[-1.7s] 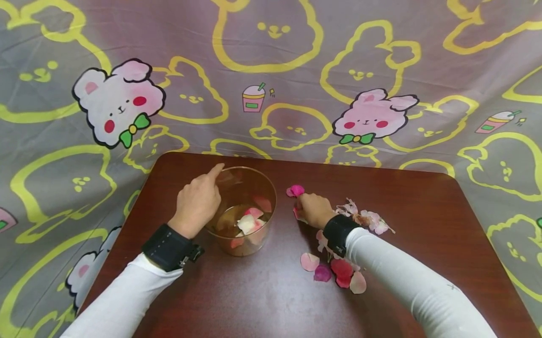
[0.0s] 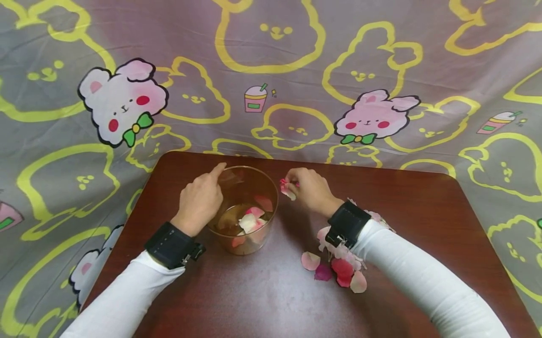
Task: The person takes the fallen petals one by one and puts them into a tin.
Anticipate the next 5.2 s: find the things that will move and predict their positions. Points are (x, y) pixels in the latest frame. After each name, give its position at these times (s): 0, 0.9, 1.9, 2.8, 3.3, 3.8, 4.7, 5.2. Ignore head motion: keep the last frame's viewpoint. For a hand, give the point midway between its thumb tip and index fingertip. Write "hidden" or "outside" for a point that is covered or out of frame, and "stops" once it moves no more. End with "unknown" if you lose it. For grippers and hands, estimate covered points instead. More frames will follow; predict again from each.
pink and white petal: (287, 190) (273, 184) (253, 209) (231, 230) stops
right hand: (273, 184) (260, 180) (246, 207) (283, 196) (320, 209) (348, 205) (349, 219) (349, 216)

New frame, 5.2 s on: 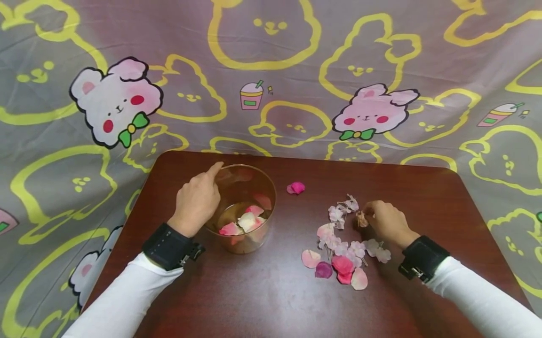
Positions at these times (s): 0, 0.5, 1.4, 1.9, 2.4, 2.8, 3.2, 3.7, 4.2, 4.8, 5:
curled tan petal: (362, 220) (360, 212) (347, 199) (325, 195) (306, 193) (297, 194) (283, 194) (264, 198) hidden hidden hidden
right hand: (349, 213) (345, 207) (333, 196) (312, 192) (294, 189) (285, 190) (273, 189) (255, 191) (249, 197) (264, 193) (275, 203)

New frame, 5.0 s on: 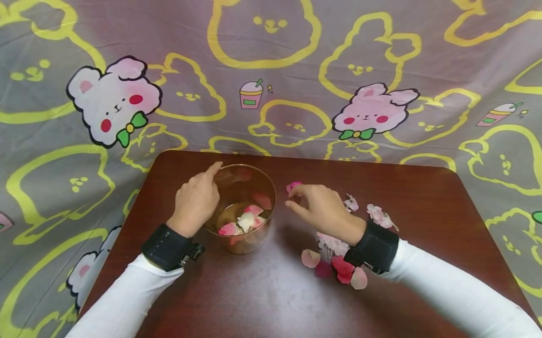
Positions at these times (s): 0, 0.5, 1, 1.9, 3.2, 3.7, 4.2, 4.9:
pale pink petal with rosy edge: (311, 258) (311, 258) (311, 258) (304, 253) (287, 217) (281, 207) (264, 201) (258, 219)
right hand: (275, 202) (288, 231) (296, 250) (292, 248) (278, 215) (271, 205) (254, 198) (256, 193)

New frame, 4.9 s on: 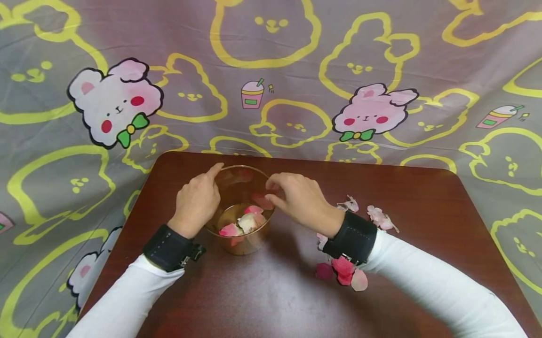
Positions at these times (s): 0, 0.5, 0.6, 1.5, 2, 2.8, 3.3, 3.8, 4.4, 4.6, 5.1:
light pink petal: (325, 231) (325, 231) (325, 231) (325, 231) (323, 231) (314, 213) (298, 202) (286, 194) (261, 205) (258, 208) (253, 221)
right hand: (256, 193) (287, 187) (294, 194) (307, 226) (306, 227) (306, 206) (293, 196) (280, 187) (256, 195) (253, 199) (256, 202)

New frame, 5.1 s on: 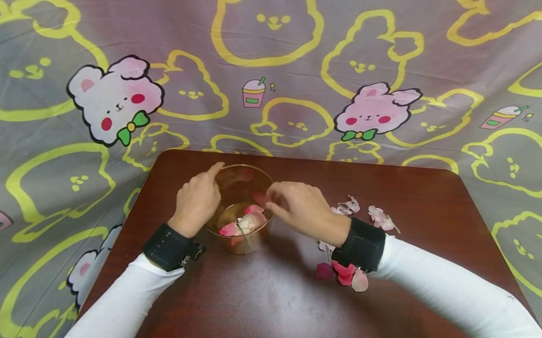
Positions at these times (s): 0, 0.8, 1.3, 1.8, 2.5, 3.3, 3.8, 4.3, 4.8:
pale blush oval petal: (360, 282) (360, 282) (360, 282) (359, 282) (350, 241) (322, 221) (311, 214) (300, 208) (284, 197)
right hand: (257, 202) (323, 256) (344, 277) (344, 275) (331, 247) (307, 227) (297, 219) (286, 213) (273, 204)

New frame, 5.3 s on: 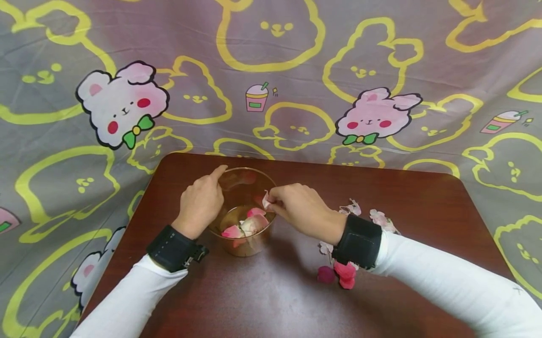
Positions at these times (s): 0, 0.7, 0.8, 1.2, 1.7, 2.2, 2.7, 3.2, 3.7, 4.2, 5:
pale blush oval petal: (266, 200) (261, 221) stops
bright magenta petal: (298, 191) (298, 191) (298, 191) (298, 191) (295, 192) (295, 195) (299, 190) (301, 188) (296, 188) (293, 187) (292, 175)
right hand: (257, 207) (273, 185) (276, 183) (281, 188) (284, 195) (289, 198) (290, 194) (293, 193) (288, 197) (286, 196) (283, 186)

